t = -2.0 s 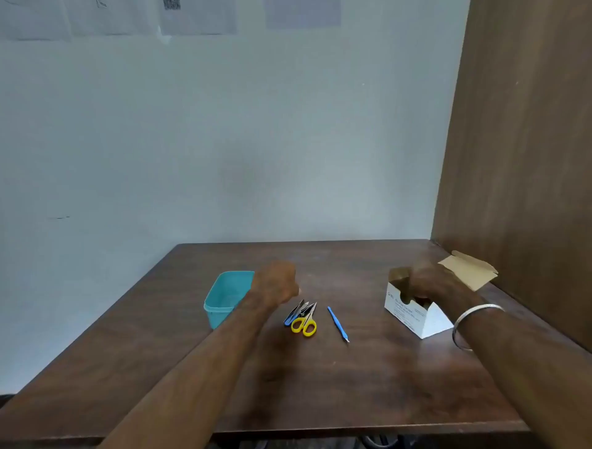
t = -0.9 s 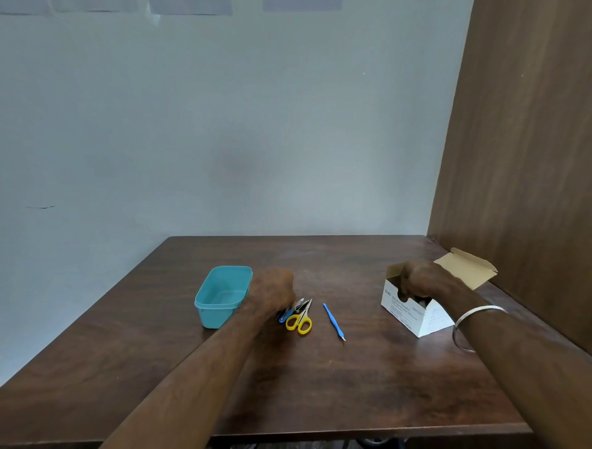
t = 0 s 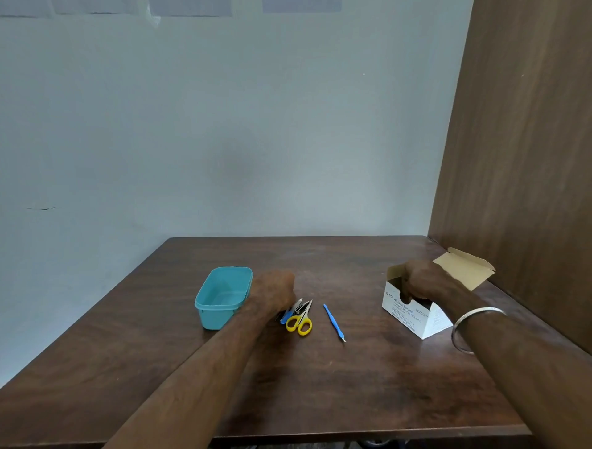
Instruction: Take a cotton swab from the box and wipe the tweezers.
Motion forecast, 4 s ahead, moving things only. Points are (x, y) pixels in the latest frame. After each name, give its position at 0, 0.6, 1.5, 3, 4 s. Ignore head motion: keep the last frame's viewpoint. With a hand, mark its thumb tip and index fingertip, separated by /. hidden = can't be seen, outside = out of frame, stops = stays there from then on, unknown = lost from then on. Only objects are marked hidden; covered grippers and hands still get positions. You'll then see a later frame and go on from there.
small white cotton swab pad: hidden (414, 291) (324, 267) (314, 263) (311, 270)
left hand: (290, 294)/(285, 294) (295, 292)/(286, 295) (289, 266)/(293, 261) (299, 275)/(299, 252) (297, 271)/(296, 250)
right hand: (409, 301)/(405, 290) (413, 292)/(404, 290) (325, 265)/(323, 262) (310, 263)/(311, 261) (307, 270)/(306, 273)

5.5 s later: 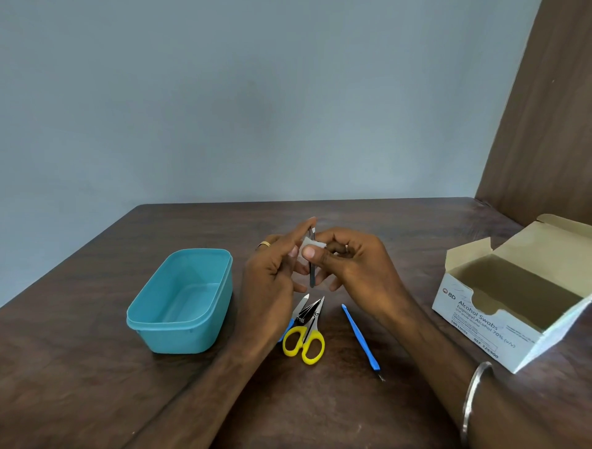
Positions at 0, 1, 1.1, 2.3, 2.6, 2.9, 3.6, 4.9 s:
metal tweezers: (313, 258) (319, 245) (321, 247) (324, 241) (320, 238) (319, 239) (321, 241) (318, 236)
small white cotton swab pad: (312, 247) (330, 228) (331, 230) (330, 232) (331, 231) (330, 228) (335, 227) (321, 237)
left hand: (292, 247)/(311, 217) (319, 265)/(314, 228) (320, 265)/(317, 228) (316, 254)/(323, 230) (319, 254)/(322, 230) (312, 256)/(317, 230) (307, 262)/(318, 254) (303, 256)/(319, 251)
right hand: (305, 248)/(305, 245) (327, 226)/(320, 230) (328, 228)/(321, 228) (327, 238)/(326, 232) (327, 238)/(327, 225) (331, 233)/(329, 227) (329, 232)/(335, 228) (317, 239)/(324, 233)

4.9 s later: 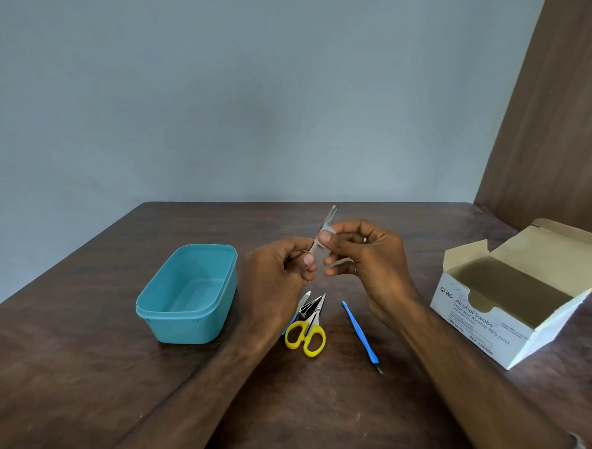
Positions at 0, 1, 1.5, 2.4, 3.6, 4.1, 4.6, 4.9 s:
small white cotton swab pad: (325, 235) (317, 241) (337, 218) (332, 225) (327, 235) (339, 228) stops
right hand: (321, 236)/(327, 231) (314, 244)/(317, 241) (337, 221)/(336, 220) (333, 228)/(334, 223) (327, 240)/(319, 227) (331, 238)/(339, 230) (335, 234)/(336, 227) (336, 229)/(340, 224)

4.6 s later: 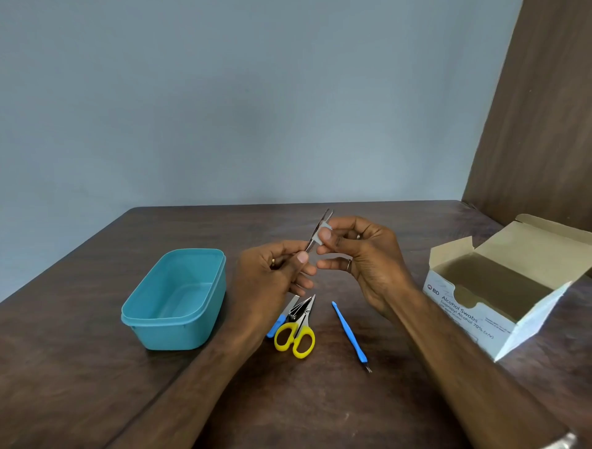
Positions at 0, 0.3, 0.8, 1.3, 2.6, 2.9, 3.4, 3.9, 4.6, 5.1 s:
metal tweezers: (315, 235) (314, 237) (313, 239) (310, 233) (307, 235) (309, 235) (306, 235) (305, 234) (309, 237) (317, 247)
small white cotton swab pad: (322, 231) (324, 229) (323, 229) (307, 244) (313, 230) (315, 230) (311, 230) (314, 229) (308, 246) (327, 232)
left hand: (302, 254)/(310, 246) (300, 257)/(310, 247) (295, 259)/(308, 247) (293, 255)/(305, 245) (295, 251)/(304, 242) (296, 251)/(305, 243) (295, 250)/(304, 229) (298, 254)/(302, 232) (296, 261)/(312, 248) (305, 269)/(318, 254)
right hand: (321, 235)/(323, 228) (322, 230)/(327, 225) (322, 229)/(325, 225) (304, 245)/(310, 240) (319, 233)/(313, 226) (319, 235)/(317, 229) (310, 247)/(311, 228) (320, 229)/(320, 227) (304, 250)/(312, 245) (324, 234)/(333, 233)

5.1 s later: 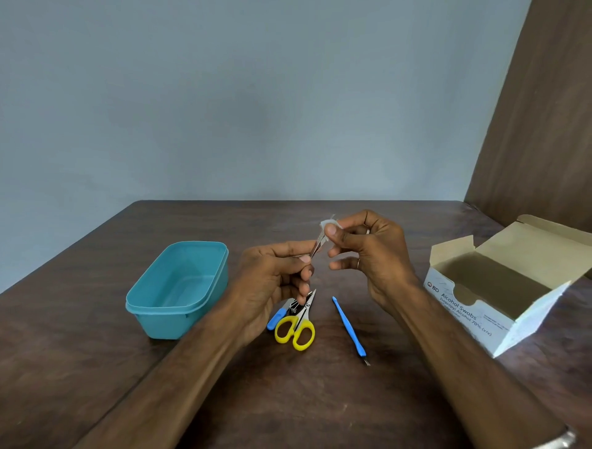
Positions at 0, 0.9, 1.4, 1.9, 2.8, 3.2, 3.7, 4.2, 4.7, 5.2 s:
metal tweezers: (319, 242) (317, 237) (307, 233) (317, 238) (312, 232) (303, 234) (286, 245) (286, 243) (286, 243) (292, 242)
small white cotton swab pad: (329, 227) (318, 237) (325, 226) (331, 220) (311, 242) (307, 244) (299, 264) (297, 260) (302, 269) (301, 262)
left hand: (307, 263)/(320, 248) (299, 260)/(313, 244) (299, 248)/(303, 238) (307, 255)/(321, 240) (297, 253)/(315, 240) (311, 255)/(306, 229) (285, 225)/(285, 238) (284, 224)/(284, 234) (281, 223)/(285, 226) (284, 232)/(295, 228)
right hand: (326, 229)/(336, 228) (314, 243)/(329, 234) (324, 225)/(327, 221) (326, 221)/(330, 222) (307, 243)/(311, 233) (305, 244)/(302, 233) (295, 269)/(289, 243) (294, 262)/(291, 244) (299, 273)/(292, 245) (301, 266)/(298, 254)

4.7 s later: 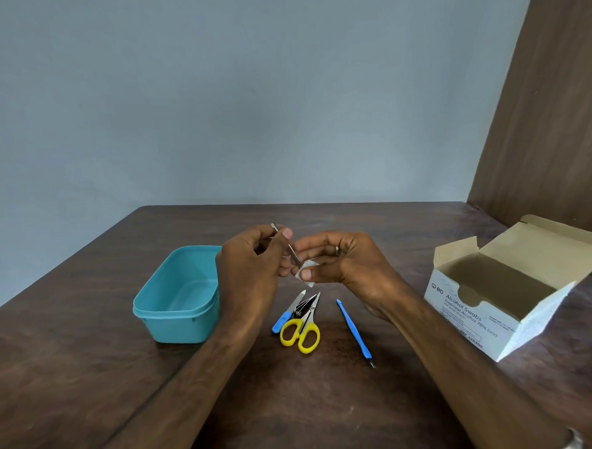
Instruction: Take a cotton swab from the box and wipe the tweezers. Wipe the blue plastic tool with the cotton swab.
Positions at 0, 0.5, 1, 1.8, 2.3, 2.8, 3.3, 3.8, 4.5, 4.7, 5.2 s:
metal tweezers: (290, 247) (296, 245) (295, 245) (293, 248) (293, 247) (296, 246) (285, 228) (244, 212) hidden hidden hidden
small white cotton swab pad: (306, 272) (305, 266) (306, 265) (299, 269) (300, 268) (303, 265) (314, 262) (318, 266) (322, 265) stops
left hand: (284, 227)/(288, 230) (287, 236)/(298, 232) (288, 234)/(296, 228) (287, 230)/(290, 218) (287, 230)/(290, 220) (297, 237)/(292, 224) (283, 215)/(276, 194) (248, 192)/(241, 184) (215, 268)/(210, 269) (210, 270)/(205, 272) (284, 284)/(269, 280)
right hand: (303, 277)/(296, 248) (305, 269)/(302, 257) (306, 269)/(301, 255) (299, 273)/(302, 257) (300, 272)/(301, 258) (301, 268)/(302, 255) (313, 260)/(310, 254) (315, 264)/(308, 258) (317, 264)/(312, 258) (317, 264)/(311, 256) (319, 263)/(312, 253)

